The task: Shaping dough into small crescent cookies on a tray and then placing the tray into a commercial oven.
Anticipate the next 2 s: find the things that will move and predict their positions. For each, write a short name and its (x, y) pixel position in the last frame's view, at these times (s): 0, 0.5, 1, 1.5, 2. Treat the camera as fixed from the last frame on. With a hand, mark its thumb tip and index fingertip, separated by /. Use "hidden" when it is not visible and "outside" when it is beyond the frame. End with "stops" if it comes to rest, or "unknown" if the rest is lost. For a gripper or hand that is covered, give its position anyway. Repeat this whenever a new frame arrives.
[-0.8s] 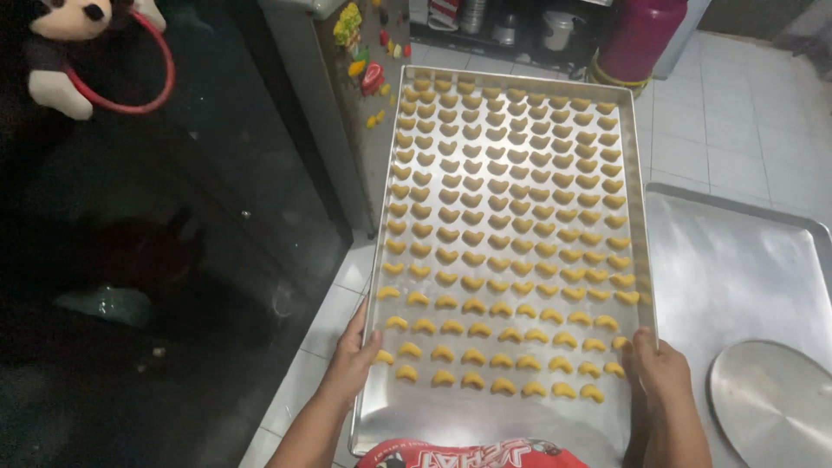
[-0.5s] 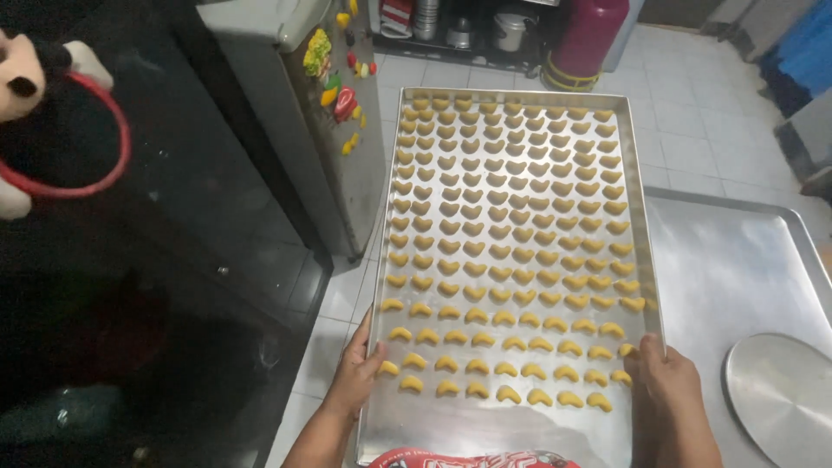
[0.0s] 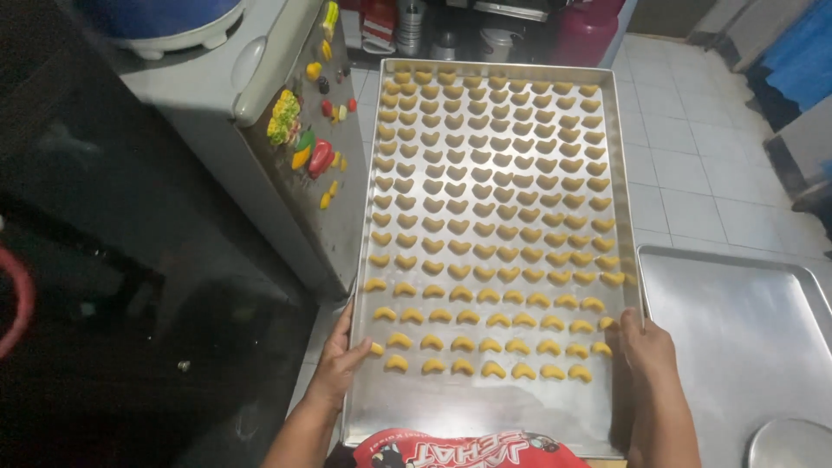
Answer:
left hand: (370, 338)/(358, 298) (374, 337)/(363, 290) (375, 330)/(369, 285) (372, 316)/(357, 271) (369, 313)/(353, 264)
right hand: (631, 310)/(627, 333) (634, 301)/(629, 323) (637, 304)/(633, 322) (640, 299)/(645, 309) (648, 303)/(657, 312)

